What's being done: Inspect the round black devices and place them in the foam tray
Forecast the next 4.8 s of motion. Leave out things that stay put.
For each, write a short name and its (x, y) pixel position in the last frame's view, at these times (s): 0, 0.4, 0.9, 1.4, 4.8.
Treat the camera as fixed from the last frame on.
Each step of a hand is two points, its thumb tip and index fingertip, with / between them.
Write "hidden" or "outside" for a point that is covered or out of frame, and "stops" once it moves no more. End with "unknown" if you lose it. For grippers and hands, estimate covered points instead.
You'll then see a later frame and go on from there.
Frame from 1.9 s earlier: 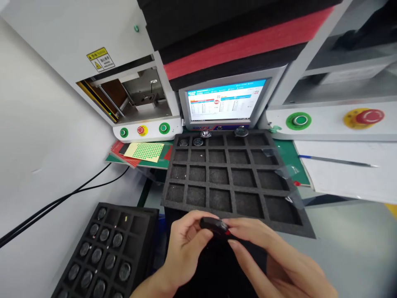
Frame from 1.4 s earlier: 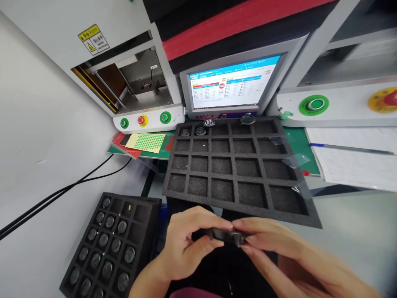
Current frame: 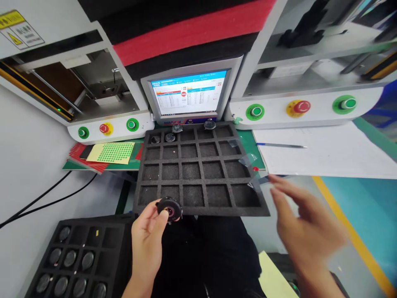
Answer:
round black device: (169, 209) (181, 208) (192, 216) (192, 214) hidden
clear plastic film: (254, 185) (268, 181) (228, 214) (216, 214) hidden
left hand: (169, 207)/(169, 204) (185, 204)/(179, 203) (192, 207)/(195, 213) (185, 209)/(198, 208) unknown
right hand: (266, 190)/(266, 188) (267, 181)/(288, 172) (228, 215)/(241, 201) (203, 217)/(216, 203) (286, 35)/(290, 33)

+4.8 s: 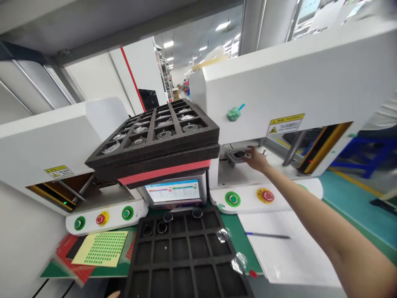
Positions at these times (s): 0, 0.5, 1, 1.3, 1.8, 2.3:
round black device: (167, 217) (167, 217) (167, 217) (170, 218) (149, 252) (147, 259)
round black device: (197, 213) (197, 213) (197, 213) (197, 213) (200, 217) (204, 223)
round black device: (241, 154) (249, 153) (202, 259) (201, 265) stops
right hand: (240, 150)/(243, 148) (245, 141)/(244, 143) (201, 267)/(191, 252) (196, 243)/(191, 231) (195, 220)/(196, 211) (200, 224)/(202, 218)

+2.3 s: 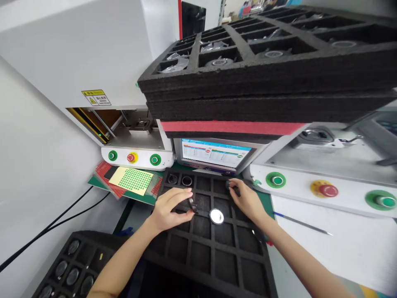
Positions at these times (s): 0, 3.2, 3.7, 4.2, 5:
round black device: (184, 204) hidden hidden (140, 122) (126, 136)
round black device: (233, 187) hidden hidden (316, 126) (321, 141)
right hand: (227, 187)/(229, 182) (316, 115)/(318, 112) unknown

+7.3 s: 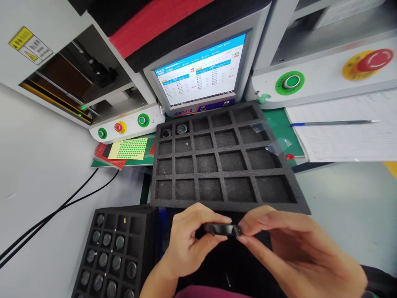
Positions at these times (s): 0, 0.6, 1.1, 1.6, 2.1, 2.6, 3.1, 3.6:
round black device: (221, 229) (225, 234) (193, 191) (208, 203) (215, 203) (218, 209) (221, 211) (195, 128)
clear plastic film: (275, 148) (275, 148) (275, 148) (274, 148) (251, 228) (212, 229) (222, 218) hidden
left hand: (230, 237)/(234, 224) (231, 238)/(235, 226) (204, 196)/(207, 196) (216, 202)/(212, 199) (216, 202)/(224, 207) (191, 221)/(219, 203) (211, 216)/(224, 204) (198, 132)/(198, 129)
right hand: (244, 232)/(258, 227) (256, 242)/(278, 243) unknown

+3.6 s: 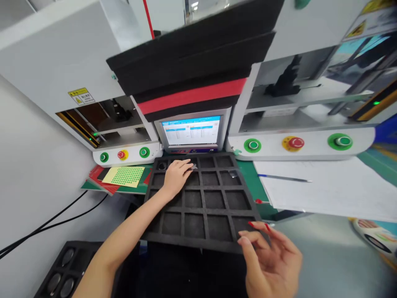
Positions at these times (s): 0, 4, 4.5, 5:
round black device: hidden (110, 231) (211, 183) (210, 195)
round black device: hidden (106, 245) (148, 213) (182, 188)
left hand: (191, 170)/(192, 168) (119, 238)/(120, 235) (213, 193)/(210, 185) (181, 196)/(182, 201)

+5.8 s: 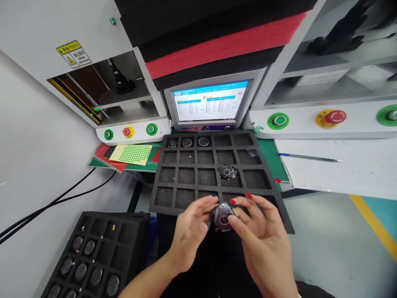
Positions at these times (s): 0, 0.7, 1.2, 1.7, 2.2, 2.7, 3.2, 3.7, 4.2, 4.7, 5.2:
round black device: (227, 172) (227, 172) (227, 172) (227, 172) (232, 173) (226, 180) stops
round black device: (223, 218) (218, 232) (217, 229) (212, 220) (199, 222) (197, 223) (198, 219) (198, 219) (198, 241) (200, 252) (204, 247)
clear plastic film: (223, 214) (222, 231) (282, 193) (278, 193) (275, 194) (271, 194) stops
left hand: (210, 220)/(213, 195) (230, 233)/(236, 224) (217, 213)/(231, 223) (223, 215)/(222, 214) (210, 219)/(209, 217) (208, 221)/(208, 217) (209, 220)/(209, 216) (206, 215)/(208, 213) (205, 241)/(213, 232) (204, 255)/(216, 243) (213, 254)/(221, 237)
right hand: (231, 213)/(249, 199) (233, 226)/(237, 214) (292, 191)/(310, 182) (263, 173)/(278, 162) (232, 171)/(233, 154) (268, 160)/(282, 141) (263, 162)/(281, 150) (255, 198)/(269, 182) (229, 236)/(245, 214) (235, 244)/(263, 226) (234, 242)/(250, 235)

